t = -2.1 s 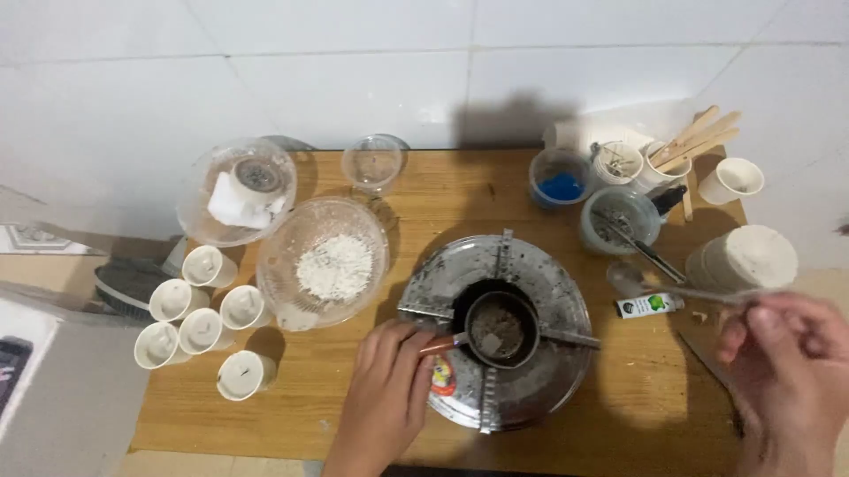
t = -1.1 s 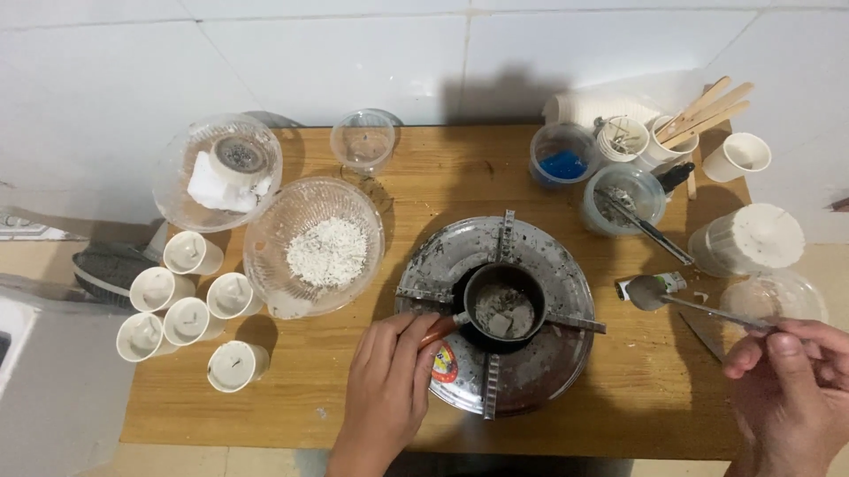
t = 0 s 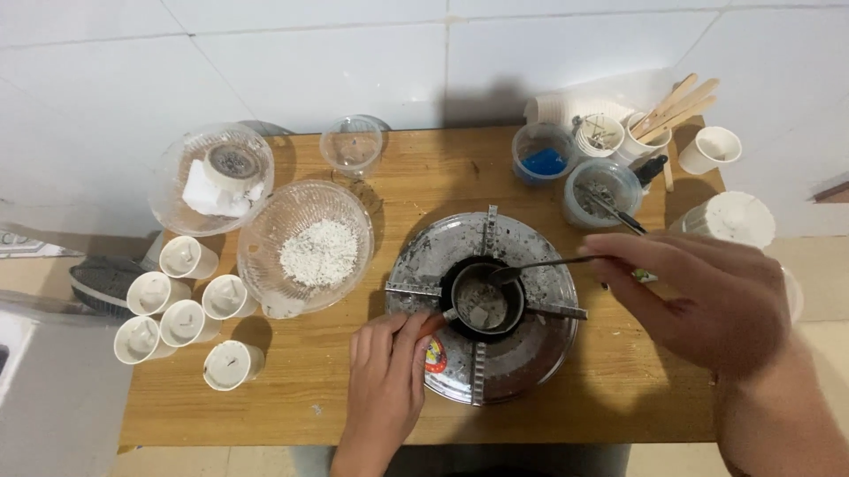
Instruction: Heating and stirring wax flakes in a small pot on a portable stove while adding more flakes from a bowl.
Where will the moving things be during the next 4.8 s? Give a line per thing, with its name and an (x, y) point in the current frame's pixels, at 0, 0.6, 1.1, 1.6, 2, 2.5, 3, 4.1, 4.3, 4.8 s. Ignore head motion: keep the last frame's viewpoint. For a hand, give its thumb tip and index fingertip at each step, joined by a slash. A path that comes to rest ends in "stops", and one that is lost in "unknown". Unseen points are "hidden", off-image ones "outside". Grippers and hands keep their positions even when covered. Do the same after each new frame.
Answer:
metal spoon: (550, 262) (554, 253) (597, 258) (621, 270) (632, 273) (623, 262) (617, 254) (584, 232) (571, 244) (517, 268)
small metal pot with wooden handle: (486, 298) (485, 290) (487, 289) (488, 293) (492, 303) (485, 290) (481, 297) (489, 275) stops
left hand: (424, 343)/(427, 311) (424, 334)/(425, 304) (425, 327)/(427, 299) (434, 344)/(430, 317) (439, 356)/(436, 327) (439, 350)/(435, 322) (427, 345)/(425, 318) (410, 288)/(433, 267) (397, 296)/(434, 264) (420, 291)/(432, 254)
right hand: (601, 248)/(594, 241) (593, 254)/(580, 243) (634, 257)/(625, 246) (660, 259)/(641, 257) (670, 257)/(658, 249) unknown

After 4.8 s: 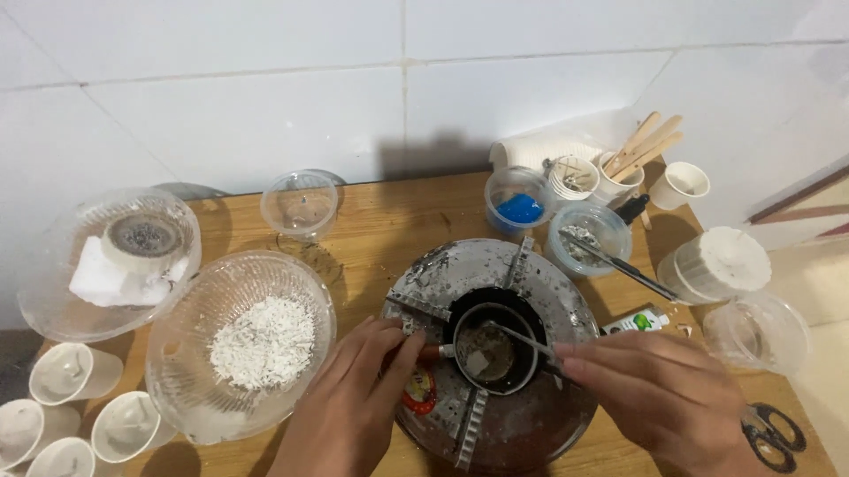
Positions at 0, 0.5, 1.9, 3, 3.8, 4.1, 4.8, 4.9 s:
metal spoon: (537, 346) (538, 350) (549, 341) (534, 351) (530, 347) (531, 350) (513, 353) (505, 357)
left hand: (407, 380)/(418, 331) (399, 368)/(416, 340) (396, 369)/(417, 343) (400, 367)/(416, 340) (399, 365)/(417, 337) (403, 366)/(417, 337) stops
right hand: (600, 392)/(564, 362) (582, 378)/(570, 378) (607, 363)/(604, 352) (587, 367)/(578, 357) (588, 369)/(581, 355) (586, 374)/(575, 361) (553, 383)/(539, 363) (540, 389)/(520, 369)

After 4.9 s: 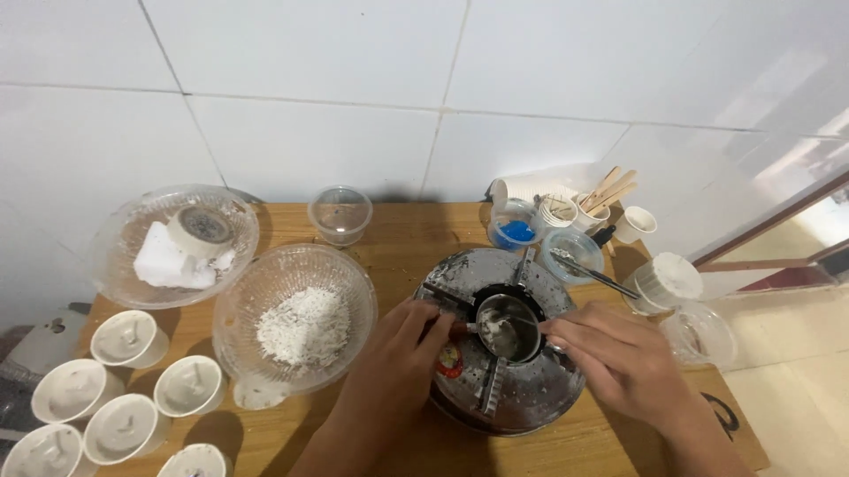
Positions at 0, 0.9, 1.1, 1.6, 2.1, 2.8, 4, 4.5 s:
metal spoon: (531, 322) (526, 347) (533, 332) (528, 350) (526, 358) (530, 344) (549, 351) (544, 339)
right hand: (557, 344)/(542, 330) (567, 366)/(549, 347) (572, 352)/(563, 334) (557, 376)/(542, 360) (560, 390)/(540, 366) (561, 380)/(546, 359) (576, 368)/(568, 356) (563, 366)/(561, 350)

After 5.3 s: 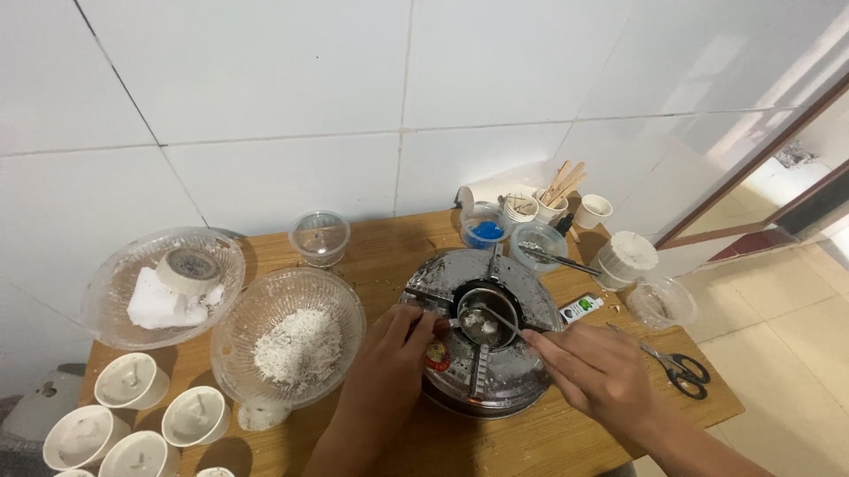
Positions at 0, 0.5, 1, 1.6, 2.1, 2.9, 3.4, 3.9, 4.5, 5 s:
metal spoon: (509, 325) (508, 328) (508, 326) (515, 313) (517, 317) (512, 319) (511, 306) (491, 316) (488, 322) (485, 335)
right hand: (533, 349)/(527, 333) (538, 348)/(525, 334) (534, 351)/(524, 334) (538, 340)/(532, 319) (538, 340)/(530, 323) (528, 329)/(519, 327) (530, 310)/(521, 300) (505, 329)/(497, 315) (508, 338)/(498, 325) (512, 360)/(486, 344)

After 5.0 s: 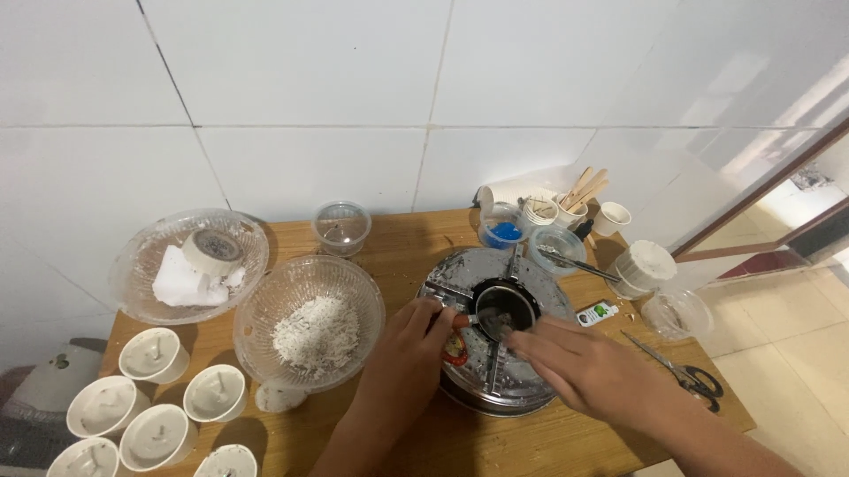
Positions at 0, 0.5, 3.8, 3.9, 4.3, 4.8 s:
metal spoon: (505, 333) (518, 322) hidden hidden (513, 327) (531, 343)
left hand: (439, 341)/(453, 310) (439, 340)/(453, 311) (459, 340)/(453, 316) (461, 348)/(453, 318) (443, 333)/(449, 312) (438, 337)/(450, 311)
right hand: (532, 359)/(506, 342) (551, 347)/(527, 328) unknown

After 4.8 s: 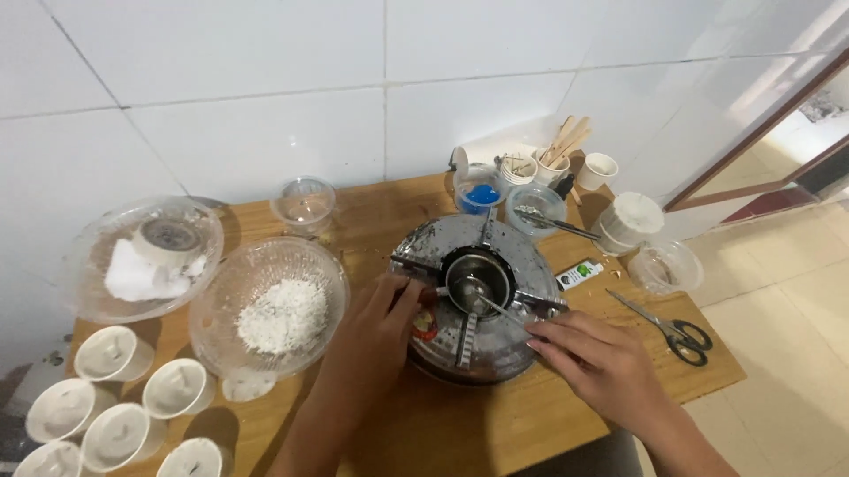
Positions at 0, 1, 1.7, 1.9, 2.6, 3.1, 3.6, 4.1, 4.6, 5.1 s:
metal spoon: (508, 314) (519, 264) (518, 268) (521, 270) (519, 272) (526, 264) (518, 272) (516, 270) (518, 268) (528, 273)
left hand: (408, 315)/(419, 287) (413, 305)/(421, 281) (414, 299)/(424, 278) (415, 300)/(423, 277) (413, 299)/(425, 278) (416, 302)/(426, 281) (416, 301)/(424, 279) (418, 307)/(421, 280) (418, 306)/(422, 280) (422, 294)/(425, 285)
right hand: (530, 349)/(527, 328) (539, 244)/(559, 265) (539, 255)/(544, 267) (544, 257)/(551, 276) (539, 256)/(553, 280) (544, 254)/(550, 272) (536, 257)/(556, 279) (535, 256)/(556, 279) (538, 256)/(555, 277) (561, 265)/(550, 265)

